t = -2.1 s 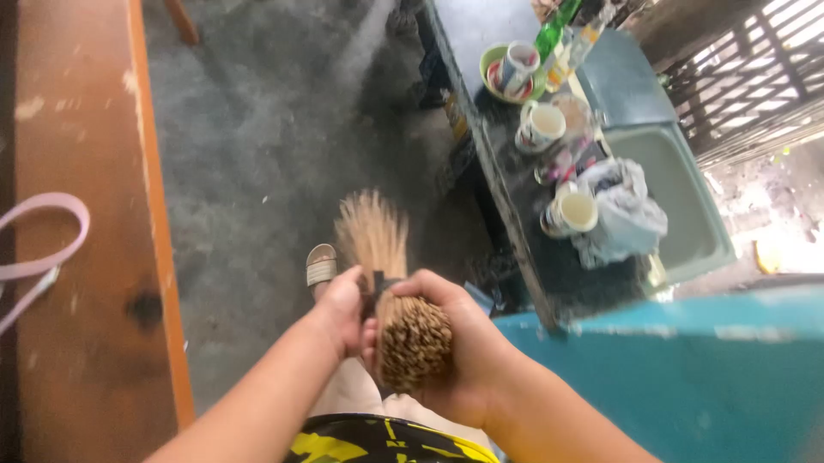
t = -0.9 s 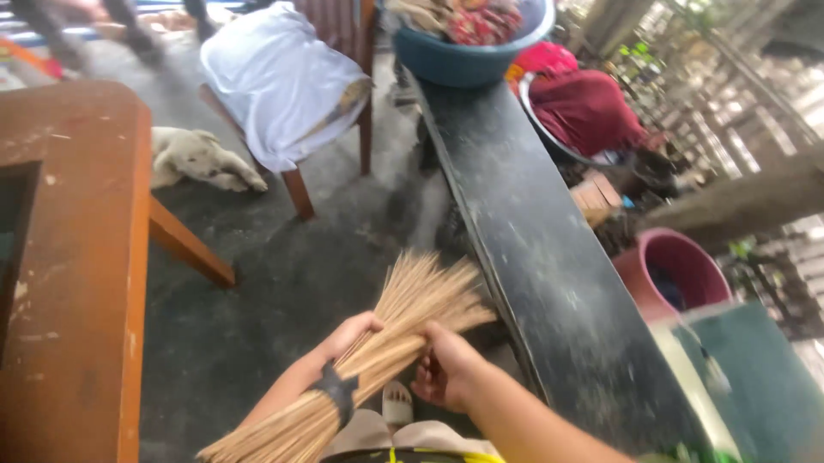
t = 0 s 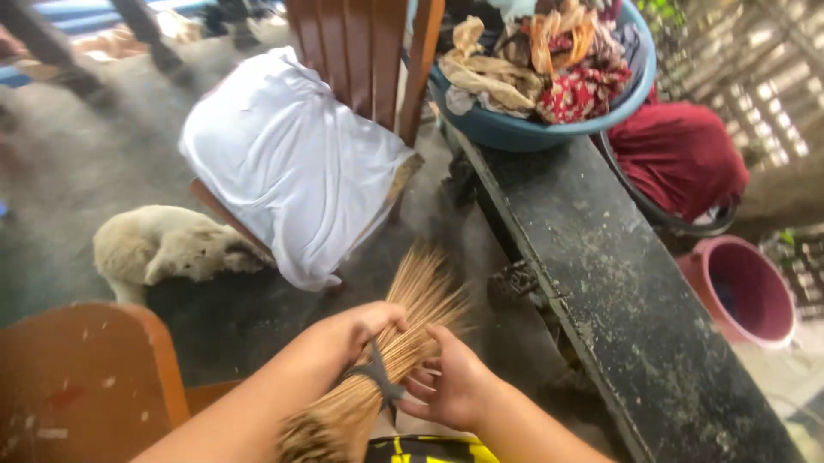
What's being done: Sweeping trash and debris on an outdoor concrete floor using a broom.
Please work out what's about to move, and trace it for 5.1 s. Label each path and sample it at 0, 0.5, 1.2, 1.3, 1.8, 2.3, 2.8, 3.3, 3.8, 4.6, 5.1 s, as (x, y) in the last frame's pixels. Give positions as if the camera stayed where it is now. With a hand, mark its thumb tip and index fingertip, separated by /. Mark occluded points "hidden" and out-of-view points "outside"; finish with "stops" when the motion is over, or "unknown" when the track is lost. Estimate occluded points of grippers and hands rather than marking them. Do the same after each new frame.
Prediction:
stick broom with black band: (384, 358) (412, 241) (414, 213) (405, 219) (457, 292) outside outside outside (537, 342) (568, 361) (550, 401)
left hand: (404, 323)/(407, 340) (415, 234)/(409, 237) (423, 225)/(419, 229) (416, 229)/(413, 233) (446, 247)/(431, 250) (472, 363)/(464, 362) (489, 364)/(481, 361) (521, 373)/(513, 378) (543, 285)/(537, 297) (540, 343)/(510, 341) (552, 321)/(532, 331)
right hand: (429, 328)/(415, 360) (424, 215)/(411, 225) (443, 199)/(419, 191) (437, 203)/(413, 195) (474, 329)/(461, 328) outside outside outside (538, 362)/(523, 361) (574, 388)/(563, 385) (544, 394)/(531, 391)

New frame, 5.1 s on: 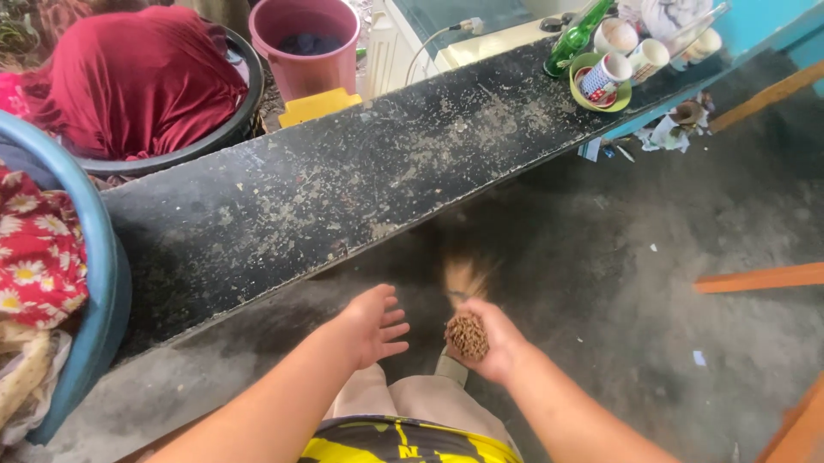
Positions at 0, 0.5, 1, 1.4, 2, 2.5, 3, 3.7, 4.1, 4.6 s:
stick broom with black band: (465, 298) (419, 325) (427, 310) (420, 314) (384, 277) (457, 314) (571, 281) (621, 250) (739, 252) (753, 392)
left hand: (389, 290)/(394, 300) (401, 295)/(403, 310) (444, 308)/(445, 326) (436, 316)/(438, 325) (407, 300)/(406, 299) (448, 311)/(433, 325) (544, 305)/(538, 317) (596, 276)/(584, 289) (633, 270)/(621, 288) (761, 346)/(719, 371)
right hand: (461, 306)/(457, 315) (414, 330)/(413, 344) (435, 305)/(420, 316) (424, 310)/(409, 317) (403, 292)/(394, 292) (487, 341)/(469, 348) (610, 290)/(605, 295) (658, 253)/(647, 263) (744, 267)/(732, 270) (768, 388)/(753, 377)

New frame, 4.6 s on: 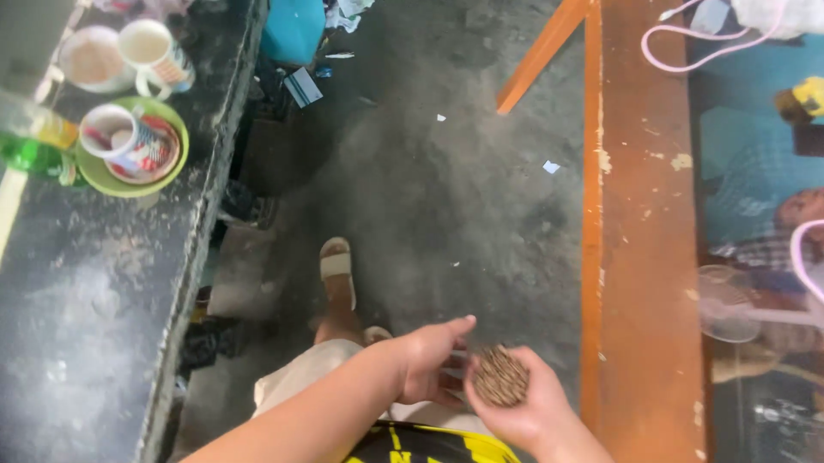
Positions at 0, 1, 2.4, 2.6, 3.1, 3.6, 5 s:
stick broom with black band: (497, 373) (436, 110) (503, 155) (441, 109) (528, 150) (413, 79) (445, 70)
small white paper scrap: (550, 167) (550, 167) (550, 167) (548, 122) (498, 32) stops
left hand: (471, 320)/(473, 353) (326, 126)/(342, 144) (395, 108)/(406, 116) (391, 114)/(402, 120) (397, 104)/(409, 111) (407, 102)/(422, 112) (392, 81)/(409, 91)
right hand: (508, 350)/(492, 349) (416, 155)/(416, 160) (486, 163)/(487, 171) (429, 134)/(434, 144) (511, 168)/(514, 177) (453, 112)/(453, 99) (471, 109)/(476, 105)

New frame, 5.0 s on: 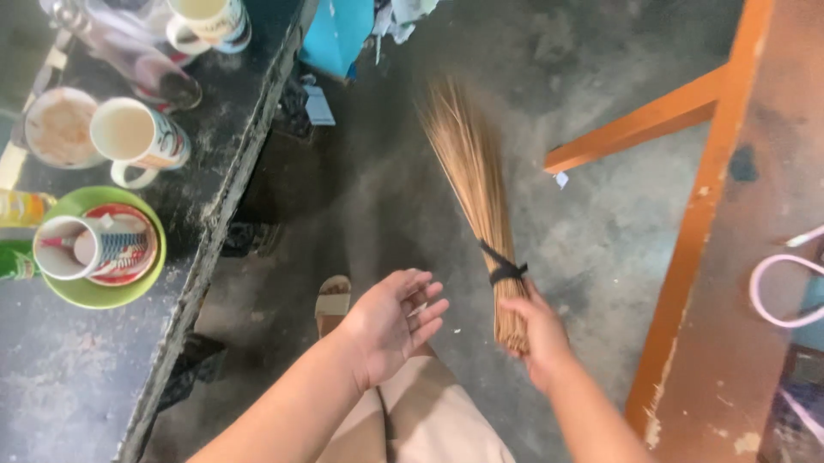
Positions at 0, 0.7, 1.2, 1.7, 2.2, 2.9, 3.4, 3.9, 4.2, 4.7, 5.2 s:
stick broom with black band: (487, 225) (545, 285) (600, 255) (526, 214) (510, 273) (597, 321) (557, 278) (580, 277) (593, 276) (543, 294) (463, 152)
small white paper scrap: (561, 180) (561, 180) (561, 180) (537, 186) (459, 129) (459, 129) (459, 129) (459, 129) (459, 129) (459, 129) (399, 102)
pink flip-flop: hidden hidden hidden hidden hidden (686, 307) (686, 307) (671, 285) (663, 274) (656, 246) (656, 246)
left hand: (412, 274)/(432, 280) (379, 253)/(405, 261) (415, 232)/(437, 243) (394, 195)/(420, 208) (370, 93)/(387, 110) (462, 220)/(462, 230) (433, 224)/(434, 231) (425, 220)/(425, 227) (425, 226)/(424, 232) (427, 187)/(432, 197) (401, 197)/(402, 204)
right hand: (504, 299)/(514, 274) (543, 327)/(552, 331) (570, 288)/(581, 291) (522, 246)/(532, 252) (483, 328)/(503, 327) (566, 336)/(564, 339) (541, 318)/(546, 318) unknown

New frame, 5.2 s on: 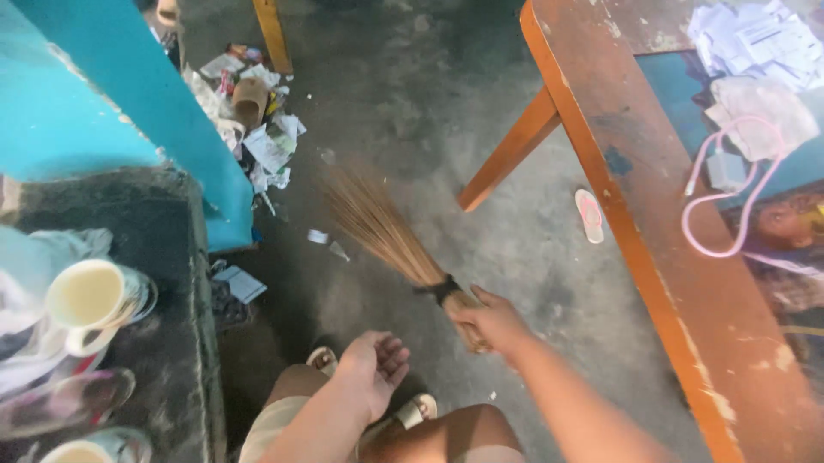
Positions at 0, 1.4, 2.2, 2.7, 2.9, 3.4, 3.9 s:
stick broom with black band: (412, 261) (372, 224) (311, 165) (283, 213) (317, 219) (343, 167) (310, 145)
small white paper scrap: (318, 237) (300, 151) (300, 151) (300, 151) (300, 151) (300, 151) hidden
small blue and white wrapper: hidden hidden hidden hidden hidden (313, 86) (360, 114)
left hand: (385, 334)/(391, 341) (316, 290)/(327, 285) (308, 290)/(311, 284) (311, 319)/(316, 310) (317, 325)/(322, 316) (300, 287)/(308, 279) (303, 271)/(309, 264)
right hand: (457, 320)/(468, 290) (412, 234)/(422, 251) (328, 160)/(335, 176) (317, 213)/(313, 203) (355, 213)/(353, 205) (389, 182)/(377, 155) (316, 117)/(326, 133)

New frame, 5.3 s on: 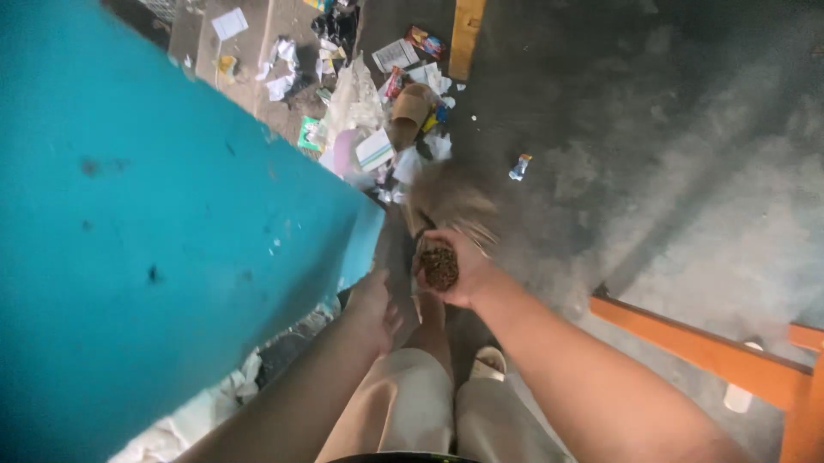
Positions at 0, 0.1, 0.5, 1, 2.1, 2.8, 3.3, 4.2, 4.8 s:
stick broom with black band: (444, 229) (415, 213) (601, 244) (489, 224) (459, 241) outside outside outside outside
white card with teal stripe: (375, 150) (364, 145) (300, 156) hidden hidden hidden hidden hidden hidden
brown slide slipper: (409, 113) (404, 107) (384, 104) stops
small blue and white wrapper: (520, 167) (520, 167) (506, 151) (489, 131) hidden hidden hidden hidden hidden
left hand: (384, 271)/(389, 277) (378, 259)/(386, 267) (399, 250)/(409, 255) (398, 248)/(404, 252) (419, 216)/(425, 220) (800, 65)/(795, 81) outside outside outside
right hand: (434, 232)/(431, 246) (436, 216)/(431, 233) (691, 315)/(661, 322) (486, 247)/(487, 263) (505, 281)/(496, 288) outside outside outside outside

